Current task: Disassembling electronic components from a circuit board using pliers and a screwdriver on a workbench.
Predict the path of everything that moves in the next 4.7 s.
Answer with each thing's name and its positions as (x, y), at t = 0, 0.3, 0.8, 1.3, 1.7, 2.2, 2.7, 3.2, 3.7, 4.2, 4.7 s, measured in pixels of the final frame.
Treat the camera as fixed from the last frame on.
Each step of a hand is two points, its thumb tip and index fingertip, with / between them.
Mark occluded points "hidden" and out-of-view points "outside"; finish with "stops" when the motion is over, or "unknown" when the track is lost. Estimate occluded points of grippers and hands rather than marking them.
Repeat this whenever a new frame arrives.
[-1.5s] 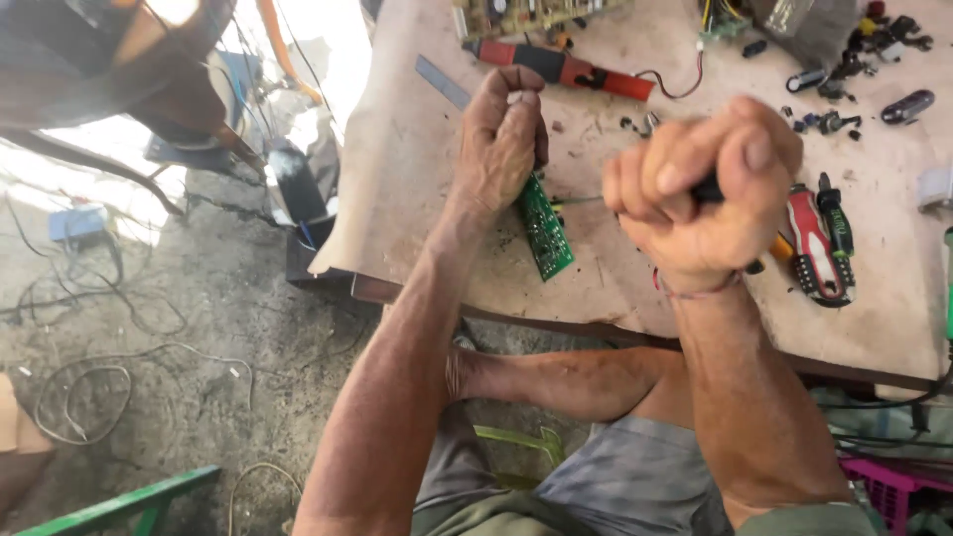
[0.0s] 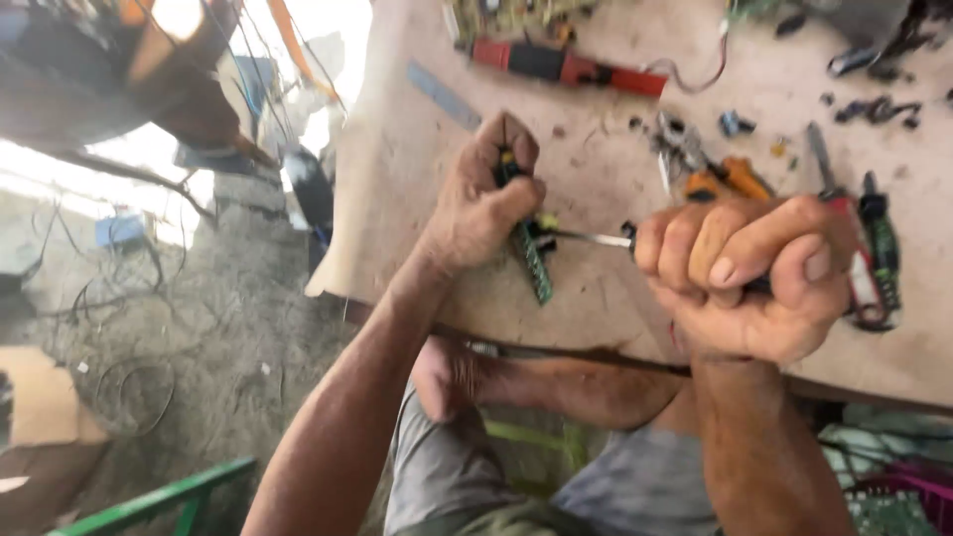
green circuit board: (524, 238) (519, 229) (495, 242) (428, 329) (492, 363) (509, 327) (508, 353) (427, 389) (346, 426) (392, 395) (415, 398)
black-handled screwdriver: (643, 244) (647, 245) (673, 244) (639, 200) (614, 233) stops
green and black cutting pliers: (879, 238) (879, 238) (879, 238) (879, 238) (879, 238) (879, 238) (879, 238) (879, 238) (879, 238) (879, 238) outside
left hand: (524, 178)/(510, 157) (518, 172)/(502, 151) (506, 181)/(497, 163) (393, 231)/(420, 225) (503, 363)/(500, 322) (491, 433)/(517, 250) (468, 353)/(518, 281) (479, 443)/(463, 327) (412, 448)/(376, 357) (351, 478)/(391, 322) (455, 447)/(431, 328)
right hand: (790, 231)/(717, 267) (800, 233)/(733, 268) (931, 287)/(752, 292) (549, 315)/(566, 293) (547, 318)/(530, 294) (551, 342)/(551, 297) (527, 411)/(569, 365) (797, 293)/(814, 240) (941, 141)/(926, 134) (815, 198)/(861, 221) outside

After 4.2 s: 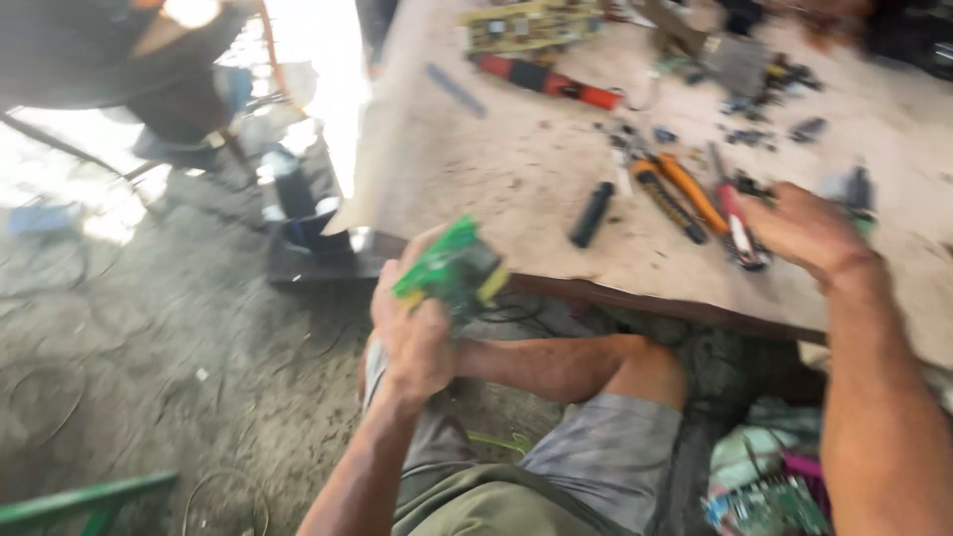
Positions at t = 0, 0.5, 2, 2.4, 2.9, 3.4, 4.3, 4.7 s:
green circuit board: (451, 272) (468, 276) (537, 308) (539, 308) (561, 303) (554, 298) (527, 350) (536, 366)
green and black cutting pliers: (753, 194) (831, 167) (642, 284) (636, 286) (660, 276) (623, 307) (570, 398) (573, 408)
left hand: (431, 311)/(441, 232) (504, 303)/(481, 228) (587, 348)/(555, 295) (592, 341)/(564, 310) (579, 360)/(568, 336) (602, 339)/(561, 267) (549, 388)/(523, 278) (553, 364)/(528, 294)
right hand: (728, 194)/(758, 218) (842, 163)/(820, 159) (615, 300)/(564, 281) (627, 282)/(568, 297) (625, 320)/(626, 282) (649, 249)/(665, 257) (561, 390)/(526, 407) (564, 388)/(536, 408)

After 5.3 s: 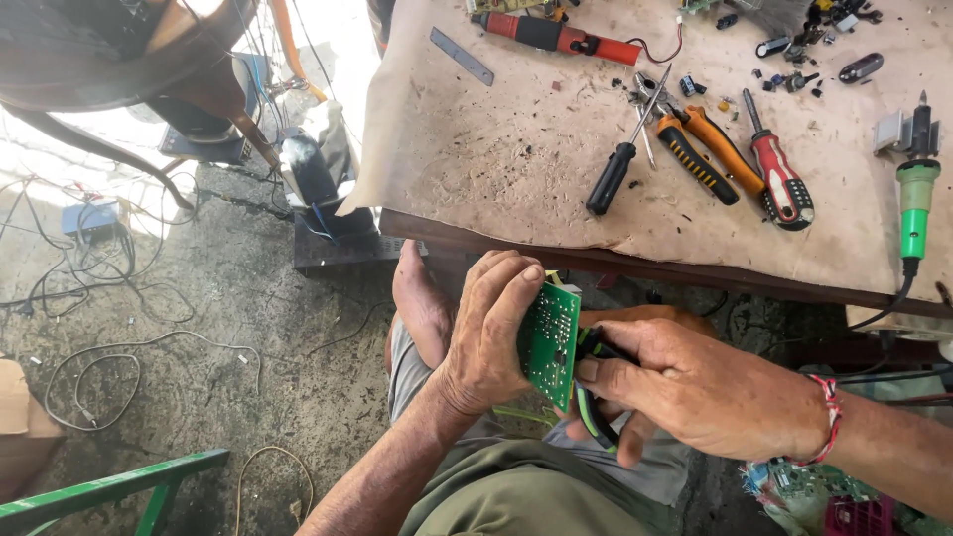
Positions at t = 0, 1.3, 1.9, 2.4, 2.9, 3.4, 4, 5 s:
green circuit board: (551, 342) (485, 314) (454, 284) (452, 300) (451, 315) (462, 338) (450, 333) (425, 304)
green and black cutting pliers: (596, 384) (595, 485) (594, 477) (593, 472) (592, 456) (574, 341) (741, 109) hidden
orange and black pliers: (695, 147) (695, 147) (695, 147) (695, 147) (695, 147) (695, 147) (695, 147) (762, 122)
left hand: (579, 392)/(532, 275) (529, 326)/(477, 253) (508, 292)/(465, 250) (466, 277)/(433, 259) (437, 296)/(430, 256) (454, 324)/(507, 311) (461, 328)/(398, 247) (408, 279)/(425, 243)
right hand: (568, 364)/(547, 387) (571, 530)/(570, 505) unknown

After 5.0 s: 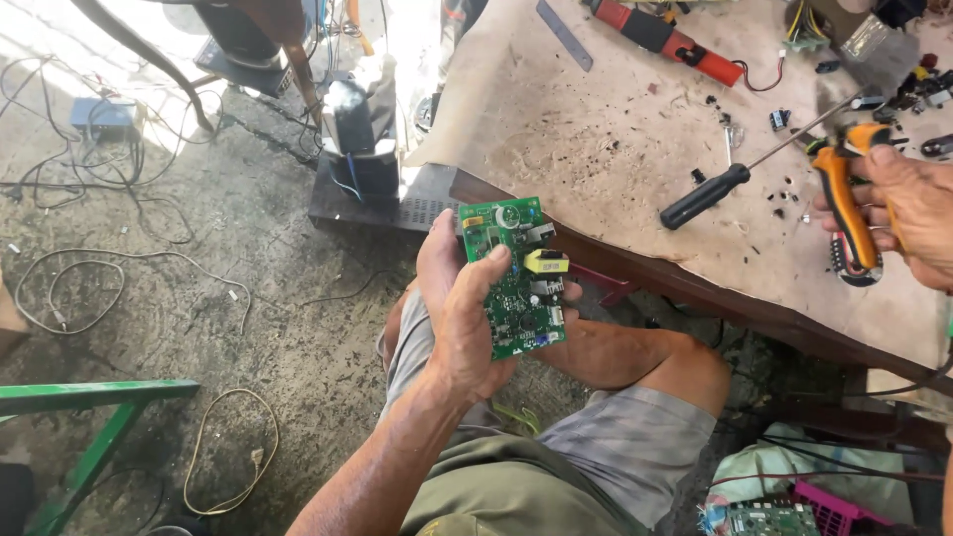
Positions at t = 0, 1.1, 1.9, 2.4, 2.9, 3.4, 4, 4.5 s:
green circuit board: (514, 277) (599, 177) (647, 143) (648, 135) (637, 126) (636, 131) (629, 147) (643, 151)
orange and black pliers: (852, 176) (699, 254) (689, 234) (790, 204) (715, 216) (849, 207) (715, 249) (873, 290)
left hand: (515, 246)/(518, 215) (622, 129)/(615, 148) (710, 78)/(631, 122) (693, 63)/(638, 105) (679, 49)/(647, 77) (672, 63)/(637, 96) (649, 68)/(624, 106) (660, 68)/(617, 130)
right hand: (865, 146)/(826, 165) (696, 289)/(696, 210) (675, 276)/(703, 192) (743, 255)/(807, 164) (727, 253)/(784, 183) (791, 250)/(866, 172) (708, 307)/(757, 201) (755, 285)/(830, 202)

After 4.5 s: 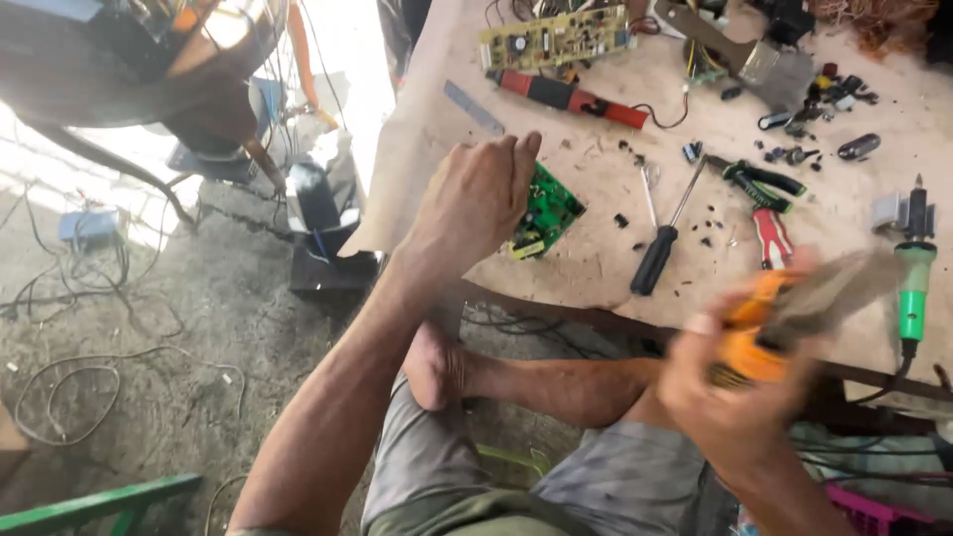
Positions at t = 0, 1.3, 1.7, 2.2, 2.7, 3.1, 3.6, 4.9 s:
green circuit board: (542, 211) (528, 212) (521, 221) (516, 220) (514, 215) (505, 214) (512, 213) (523, 221)
green and black cutting pliers: (758, 182) (758, 182) (758, 182) (758, 182) (758, 182) (737, 170) (654, 206) (543, 243)
orange and black pliers: (767, 325) (689, 262) (680, 235) (698, 250) stops
left hand: (538, 137)/(515, 195) (482, 169)/(485, 196) (472, 194)/(495, 202) (476, 193)/(489, 200) (498, 202)/(497, 202) (486, 191)/(490, 198) (491, 195)/(503, 200) (497, 203)/(501, 198)
right hand: (671, 325)/(718, 239) (663, 298)/(727, 212) (670, 275)/(707, 215) (760, 264)/(802, 236) (779, 256)/(800, 219) (733, 183)/(762, 148) (661, 220)/(671, 176) (582, 246)/(593, 243)

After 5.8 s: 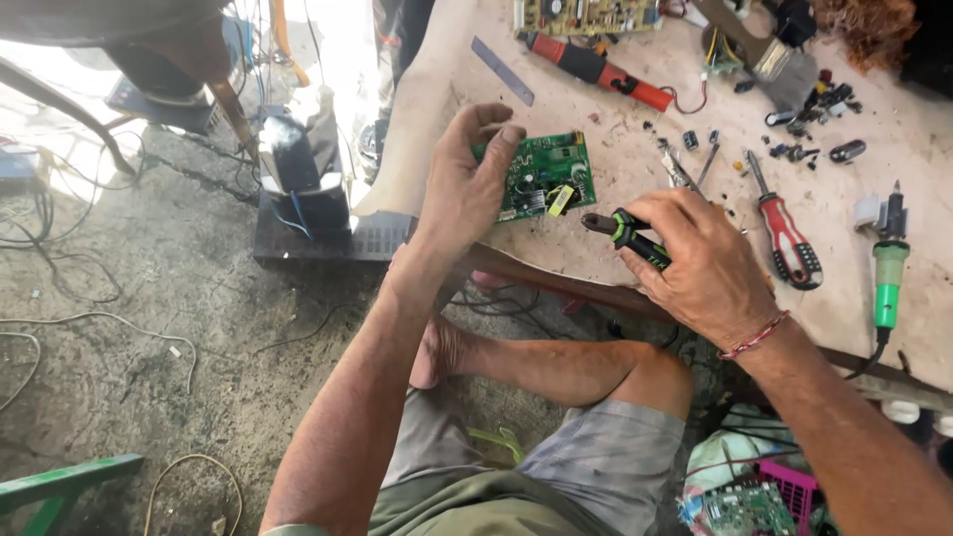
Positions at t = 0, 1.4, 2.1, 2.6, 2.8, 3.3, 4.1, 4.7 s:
green circuit board: (539, 176) (513, 190) (489, 197) (491, 203) (488, 217) (476, 217) (471, 245) (488, 253)
green and black cutting pliers: (633, 238) (601, 260) (576, 272) (561, 291) (558, 289) (583, 315) (548, 290) (547, 293)
left hand: (513, 130)/(513, 118) (540, 139)/(494, 142) (520, 162)/(463, 149) (562, 205)/(483, 150) (545, 218)/(476, 162) (436, 227)/(431, 167) (512, 307)/(421, 191) (531, 311)/(441, 201)
right hand: (619, 248)/(627, 208) (600, 277)/(605, 240) (569, 298)/(590, 253) (548, 296)/(556, 275) (546, 300)/(540, 304) (574, 340)/(591, 331) (543, 322)/(559, 310) (546, 325)/(571, 320)

